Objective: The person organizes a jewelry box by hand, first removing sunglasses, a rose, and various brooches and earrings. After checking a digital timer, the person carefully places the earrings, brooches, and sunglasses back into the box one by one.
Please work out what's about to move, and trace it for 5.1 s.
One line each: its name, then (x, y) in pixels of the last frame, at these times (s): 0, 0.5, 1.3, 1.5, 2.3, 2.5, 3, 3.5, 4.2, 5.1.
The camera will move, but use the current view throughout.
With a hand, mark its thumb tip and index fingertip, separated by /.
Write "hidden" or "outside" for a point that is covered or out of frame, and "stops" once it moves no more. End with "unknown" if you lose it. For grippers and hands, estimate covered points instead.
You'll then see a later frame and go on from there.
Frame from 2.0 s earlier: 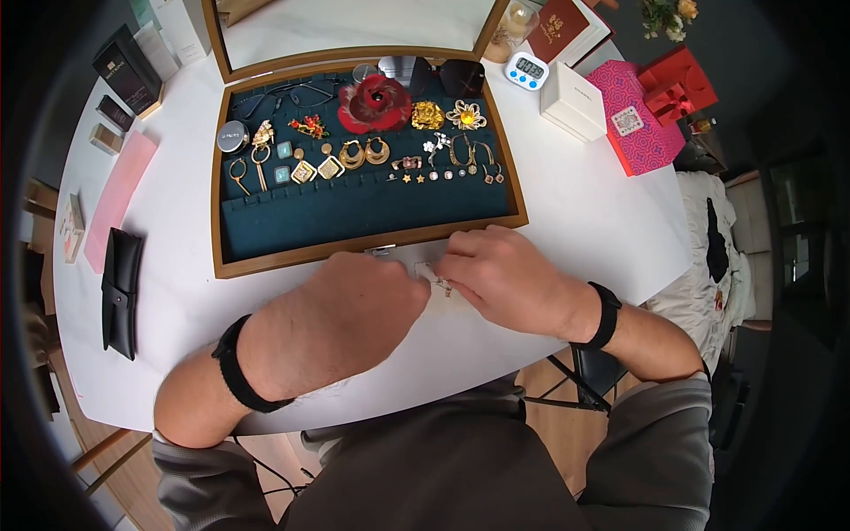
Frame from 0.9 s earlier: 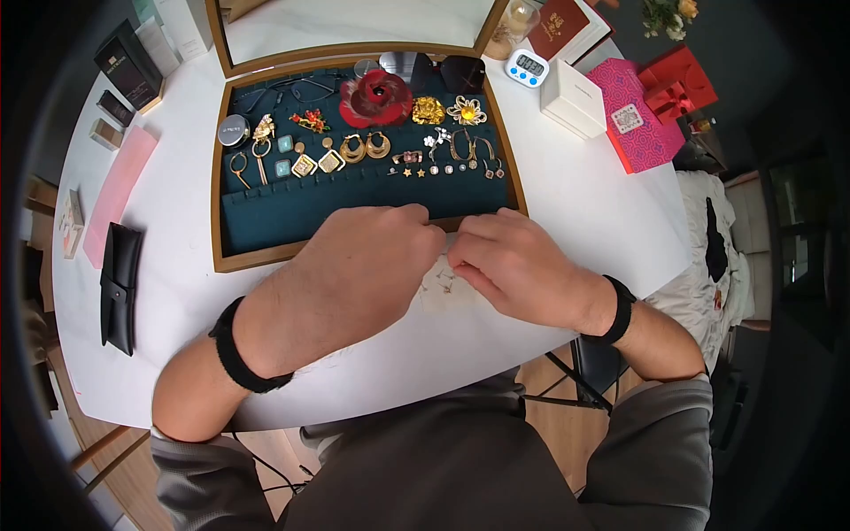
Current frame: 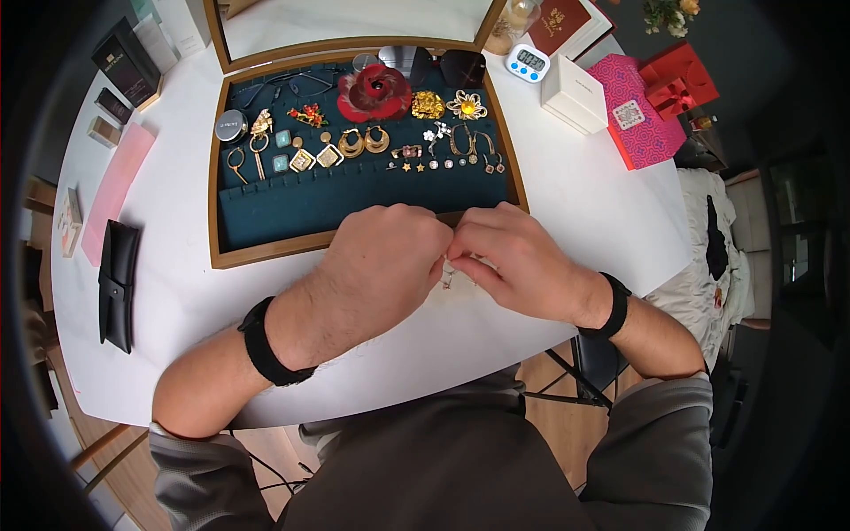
small silver stud earring: hidden hidden hidden (455, 248) (433, 230) hidden hidden hidden hidden (468, 238)
left hand: (428, 259)/(426, 259) (429, 257)/(428, 256) (431, 263)/(431, 260) (438, 250)/(438, 243) (406, 236)/(408, 234) (398, 248)/(400, 249) (391, 247)/(392, 251) (393, 249)/(393, 252) (401, 280)/(397, 282) (443, 263)/(446, 261)
right hand: (456, 265)/(462, 260) (461, 264)/(464, 260) (459, 272)/(467, 263) (465, 259)/(469, 248) (486, 256)/(485, 252) (495, 262)/(483, 254) (506, 242)/(499, 237) (493, 257)/(478, 244) (476, 250)/(475, 242) (476, 236)/(471, 226)

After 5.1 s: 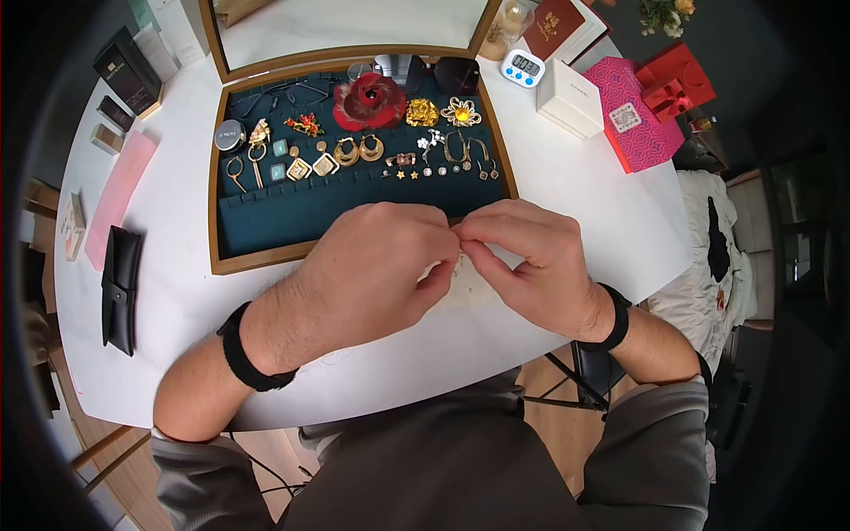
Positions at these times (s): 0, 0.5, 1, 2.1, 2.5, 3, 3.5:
small silver stud earring: (460, 244) (457, 243) (384, 147) (346, 124) (354, 131) (357, 136) (341, 119)
small silver stud earring: hidden hidden (383, 147) (345, 124) (352, 131) (356, 136) (339, 119)
left hand: (435, 269)/(438, 267) (434, 263)/(441, 259) (352, 158)/(358, 157) (325, 138)/(323, 135) (329, 141)/(327, 141) (332, 148)/(331, 144) (311, 137)/(309, 134)
right hand: (467, 242)/(462, 233) (467, 241)/(461, 232) (455, 294)/(463, 288) (464, 297)/(464, 298) (462, 294)/(461, 292) (459, 306)/(457, 302) (459, 315)/(460, 309)

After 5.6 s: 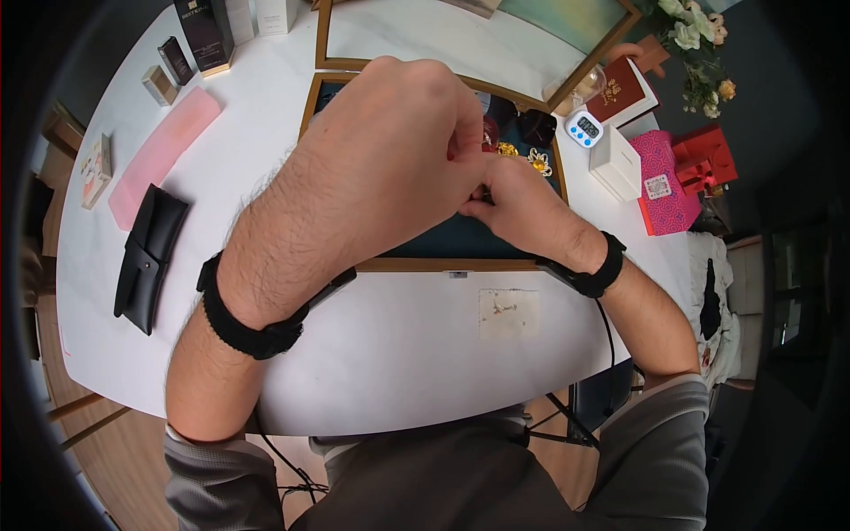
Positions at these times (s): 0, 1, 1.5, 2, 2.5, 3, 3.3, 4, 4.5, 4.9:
small silver stud earring: hidden hidden (488, 156) (503, 170) (512, 182) (502, 179) (507, 179) (507, 180) (490, 182) (451, 205)
small silver stud earring: hidden hidden (486, 156) (499, 169) (507, 180) (496, 178) (500, 178) (497, 180) (475, 139) (476, 130)
right hand: (469, 208)/(466, 205) (474, 206)/(475, 195) (465, 205)/(468, 200) (505, 157)/(493, 131) (513, 178)/(510, 166) (511, 179)/(507, 165) (514, 183)/(511, 167) (510, 190)/(517, 180) (495, 193)/(502, 186) (460, 209)/(462, 201)

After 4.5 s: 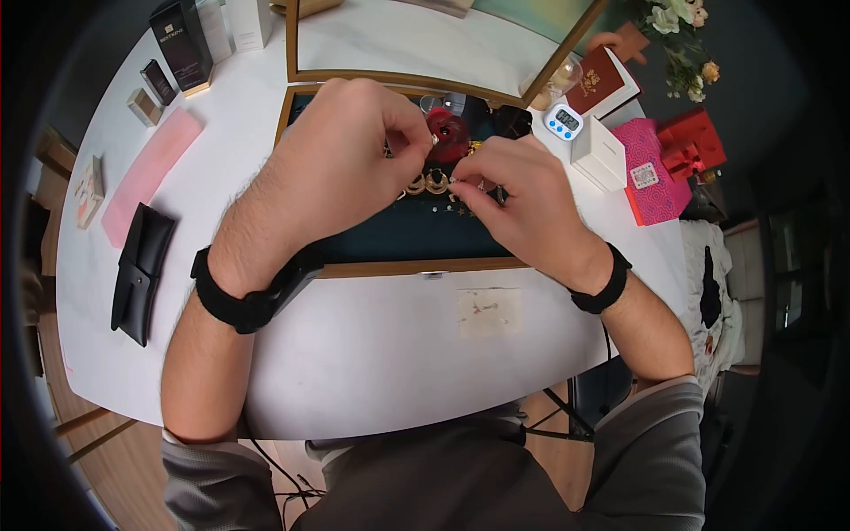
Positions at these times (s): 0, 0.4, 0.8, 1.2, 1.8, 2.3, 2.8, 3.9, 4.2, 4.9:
small silver stud earring: (452, 181) (423, 207) (419, 211) (419, 214) (428, 210) stops
small silver stud earring: (434, 139) (434, 130) (436, 133) (436, 134) (435, 163) (439, 166) (439, 170) (411, 212) (407, 214) (404, 210)
left hand: (415, 149)/(419, 146) (408, 142)/(410, 133) (409, 149)/(412, 139) (410, 148)/(412, 138) (414, 170)/(413, 163) (420, 174)/(419, 165) (422, 167)/(418, 162) (358, 139)/(383, 125) stops
right hand: (462, 191)/(467, 184) (433, 210)/(434, 202) (429, 211)/(429, 206) (432, 218)/(428, 213) (456, 169)/(448, 148) (449, 175)/(453, 168) (448, 180)/(453, 167) (421, 211)/(426, 210) (415, 209)/(420, 209) (415, 209)/(417, 207)

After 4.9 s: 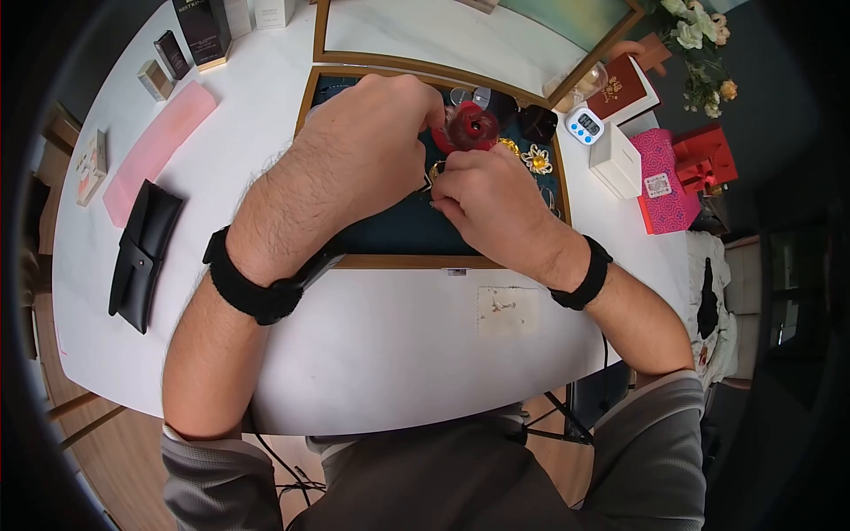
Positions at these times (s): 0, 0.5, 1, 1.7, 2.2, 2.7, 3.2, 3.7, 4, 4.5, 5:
tiny round stud earring: hidden hidden hidden hidden hidden hidden hidden hidden (508, 291) (425, 203) (422, 196)
left hand: (390, 131)/(420, 118) (392, 134)/(421, 121) (390, 134)/(419, 124) (404, 147)/(431, 140) (468, 302)/(486, 294) (502, 324)/(513, 309) (491, 305)/(503, 290) (485, 309)/(489, 302) (487, 308)/(496, 300) (399, 207)/(411, 202) (401, 200)/(407, 195)
right hand: (443, 203)/(445, 201) (457, 200)/(462, 195) (457, 202)/(466, 195) (530, 154)/(544, 153) (590, 202)/(605, 204) (584, 250)/(604, 252) (532, 304)/(536, 301) (535, 294)/(538, 295) (534, 297)/(538, 298) stops

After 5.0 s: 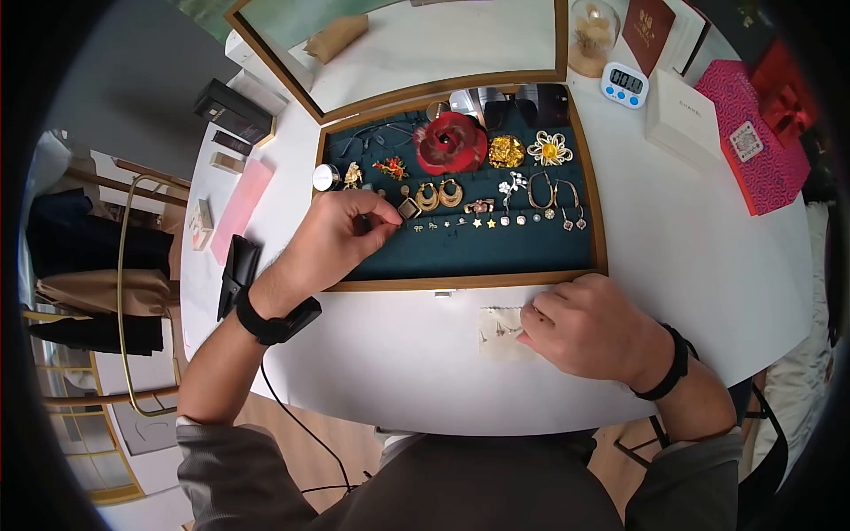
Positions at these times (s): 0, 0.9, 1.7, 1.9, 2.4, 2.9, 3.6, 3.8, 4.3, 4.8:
tiny stud earring: hidden hidden hidden hidden (494, 324) (461, 326) (442, 338) (414, 307) (386, 226) (388, 224)
left hand: (386, 231)/(393, 225) (387, 233)/(400, 222) (424, 300)/(430, 294) (470, 352)/(472, 342) (474, 350)/(469, 344) (445, 350)/(437, 346) (421, 353)/(428, 346) (395, 318)/(405, 311) (368, 227)/(379, 221) (372, 225)/(380, 219)

